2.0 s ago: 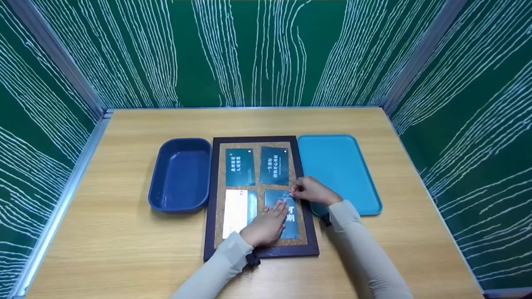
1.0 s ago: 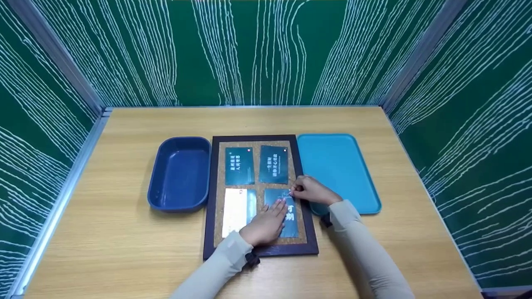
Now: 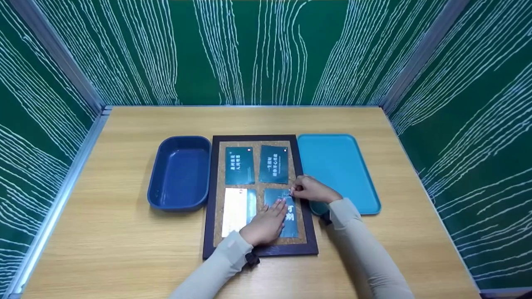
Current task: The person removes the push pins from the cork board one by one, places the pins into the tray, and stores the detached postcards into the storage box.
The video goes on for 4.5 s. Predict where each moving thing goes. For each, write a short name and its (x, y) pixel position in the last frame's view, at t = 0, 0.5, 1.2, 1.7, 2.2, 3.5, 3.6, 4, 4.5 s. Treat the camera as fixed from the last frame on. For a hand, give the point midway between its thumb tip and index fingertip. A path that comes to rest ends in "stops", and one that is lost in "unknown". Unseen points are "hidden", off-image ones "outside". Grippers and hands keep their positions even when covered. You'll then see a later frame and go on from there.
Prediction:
small white push pin: (291, 192) (291, 192) (291, 192) (291, 192) (293, 192) (311, 174) (313, 174) (319, 170) (325, 167)
right hand: (302, 192) (303, 192) (302, 192) (302, 193) (306, 189) (323, 174) (325, 173) (331, 169) (337, 165)

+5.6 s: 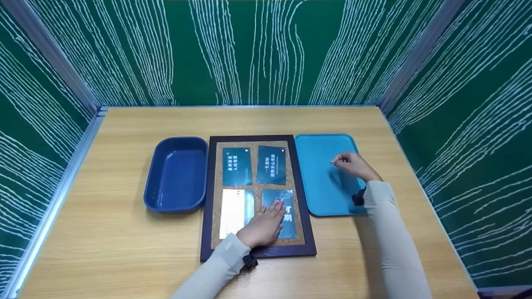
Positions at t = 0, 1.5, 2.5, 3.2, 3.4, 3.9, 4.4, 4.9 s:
small white push pin: (332, 162) (334, 161) (340, 178) stops
right hand: (344, 161) (347, 159) (347, 161) (347, 159) (345, 159) (333, 163) (320, 168) (307, 178)

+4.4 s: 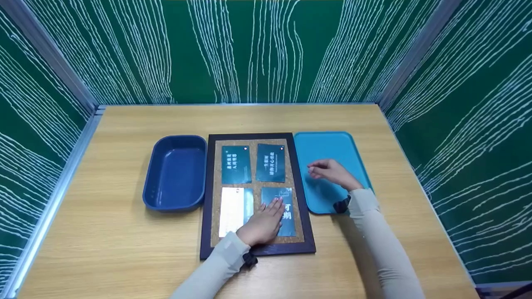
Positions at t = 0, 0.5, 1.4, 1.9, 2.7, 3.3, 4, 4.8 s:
right hand: (319, 166) (307, 176) (304, 180) (304, 181) (303, 185) (302, 192) stops

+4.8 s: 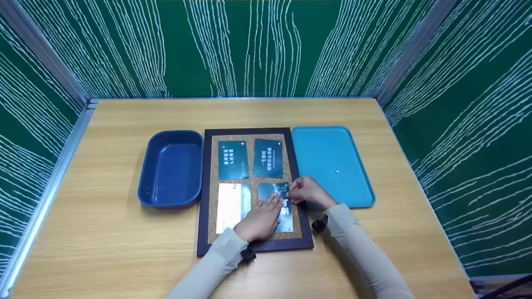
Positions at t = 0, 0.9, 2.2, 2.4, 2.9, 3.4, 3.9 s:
left hand: (292, 208) (279, 177) (193, 148) (181, 147) (154, 152) (141, 160) (149, 165)

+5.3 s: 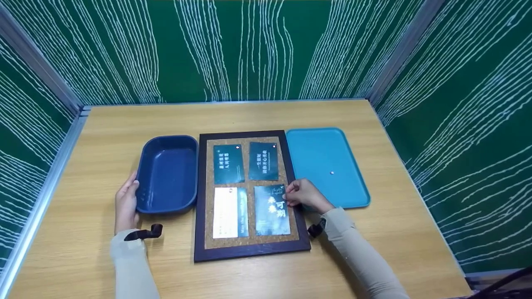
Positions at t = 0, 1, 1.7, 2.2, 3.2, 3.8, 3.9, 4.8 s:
teal postcard with large white Chinese characters: (272, 210) (269, 202) (262, 192) (249, 183) (211, 167) (190, 166) (186, 166) (174, 169)
right hand: (295, 194) (293, 185) (286, 175) (275, 166) (241, 153) (221, 152) (217, 152) (203, 154)

